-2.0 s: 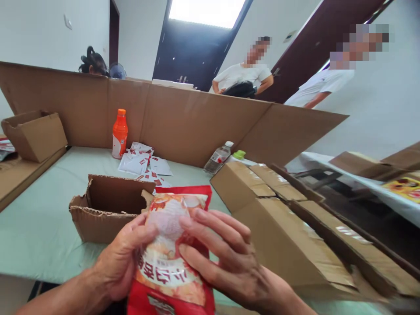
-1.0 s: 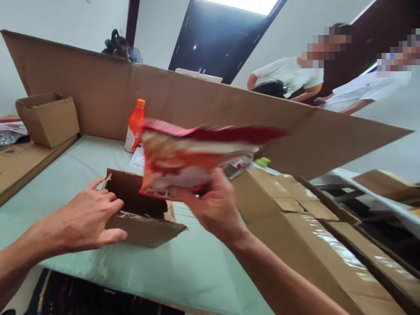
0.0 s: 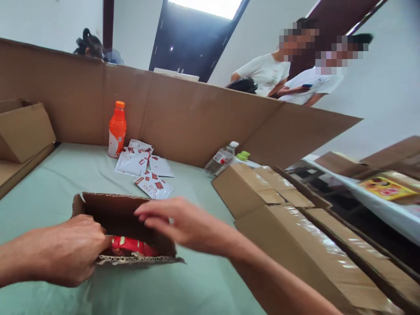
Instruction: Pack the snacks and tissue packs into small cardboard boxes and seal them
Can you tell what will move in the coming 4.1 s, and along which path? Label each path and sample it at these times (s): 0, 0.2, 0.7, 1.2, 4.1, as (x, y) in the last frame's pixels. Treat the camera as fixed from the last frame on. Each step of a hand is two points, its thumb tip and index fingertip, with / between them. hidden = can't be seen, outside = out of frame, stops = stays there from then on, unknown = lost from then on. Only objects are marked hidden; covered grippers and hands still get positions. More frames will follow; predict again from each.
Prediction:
small cardboard box with tape remnants: (124, 228) (125, 228) (124, 233) (123, 238) (128, 243)
white Super Meal packet: (154, 186) (154, 186) (191, 167) (105, 224) hidden
white Super Meal packet: (161, 166) (161, 166) (161, 166) (161, 166) (121, 230)
right hand: (148, 216)/(140, 219) (164, 179)/(164, 176) (185, 174)/(194, 168) (124, 236)/(124, 233) (138, 227)/(136, 232)

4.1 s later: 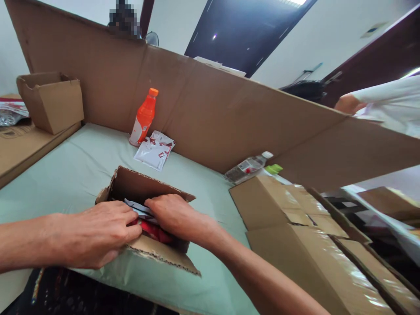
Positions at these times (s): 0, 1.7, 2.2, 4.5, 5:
small cardboard box with tape remnants: (150, 219) (160, 196) (246, 190) stops
stack of white Super Meal packets: (152, 154) (152, 154) (152, 154) (151, 151) (149, 168)
left hand: (119, 245)/(138, 242) (138, 194)/(147, 177) (162, 219)/(171, 210) (115, 150)/(113, 153) (117, 159)/(115, 159)
right hand: (156, 209)/(151, 213) (173, 232)/(173, 201) (244, 196)/(258, 189) (160, 151)/(163, 150) (162, 181)/(159, 177)

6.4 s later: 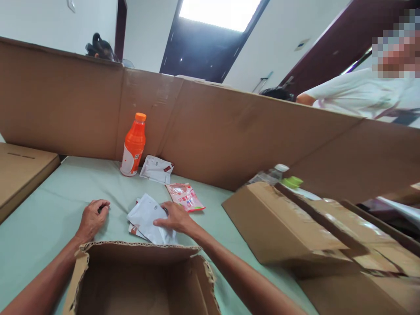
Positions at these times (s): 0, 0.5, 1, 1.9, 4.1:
small cardboard box with torn edges: (143, 282) (143, 282) (143, 282) (143, 282) outside
stack of white Super Meal packets: (151, 220) (153, 226) (151, 227) hidden outside
white Super Meal packet: (157, 169) (157, 169) (157, 169) (157, 169) (300, 254)
left hand: (111, 205)/(108, 203) (112, 206)/(109, 204) (112, 205)/(110, 202) outside outside
right hand: (156, 219)/(159, 209) (158, 220)/(156, 208) (159, 231)/(160, 218) outside/(407, 277) (294, 272)/(288, 278)

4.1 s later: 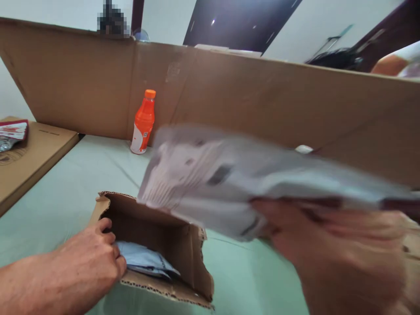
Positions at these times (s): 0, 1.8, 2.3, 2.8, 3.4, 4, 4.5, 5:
small cardboard box with torn edges: (156, 249) hidden (152, 244) (149, 233) (140, 233) (128, 228) (289, 278) (334, 293)
white Super Meal packet: (243, 184) (147, 251) (147, 251) hidden hidden hidden hidden hidden
pink snack packet: hidden (185, 173) (183, 243) (127, 232) (139, 232) hidden hidden hidden
right hand: (244, 203)/(236, 204) (188, 162)/(189, 163) (211, 240)/(211, 258) (151, 240)/(148, 247) (199, 245)/(172, 247) (157, 276)/(150, 223) outside/(361, 308) (291, 303)/(299, 277)

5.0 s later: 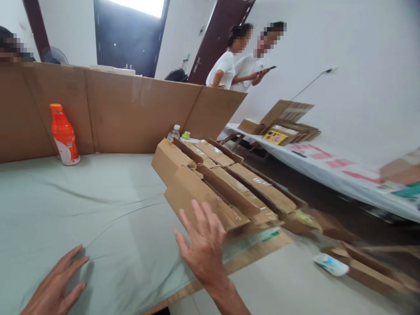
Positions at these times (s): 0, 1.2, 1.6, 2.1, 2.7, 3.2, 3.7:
left hand: (78, 282)/(87, 261) (36, 272)/(34, 254) outside/(14, 305) outside/(11, 303) outside/(7, 308) outside/(5, 306) outside/(5, 310)
right hand: (178, 227)/(176, 209) (138, 252)/(138, 237) (133, 256)/(135, 241) unknown

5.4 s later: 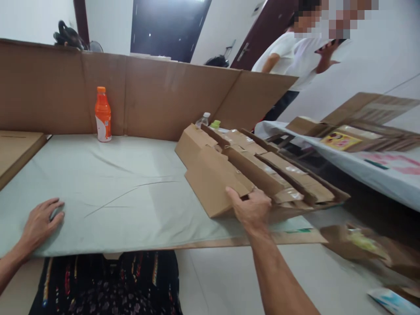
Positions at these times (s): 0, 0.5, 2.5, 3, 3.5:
small cardboard box with tape remnants: (197, 144) (197, 144) (197, 144) (194, 142) (166, 160)
small cardboard box with torn edges: (220, 179) (203, 181) (68, 162) hidden hidden
pink snack packet: hidden (198, 178) hidden (126, 134) (126, 134)
left hand: (62, 208)/(62, 205) (124, 198)/(123, 168) (55, 203)/(30, 173) unknown
right hand: (227, 187)/(233, 189) (213, 203)/(208, 201) (128, 136)/(126, 137) (199, 137)/(203, 129) (180, 160)/(177, 163)

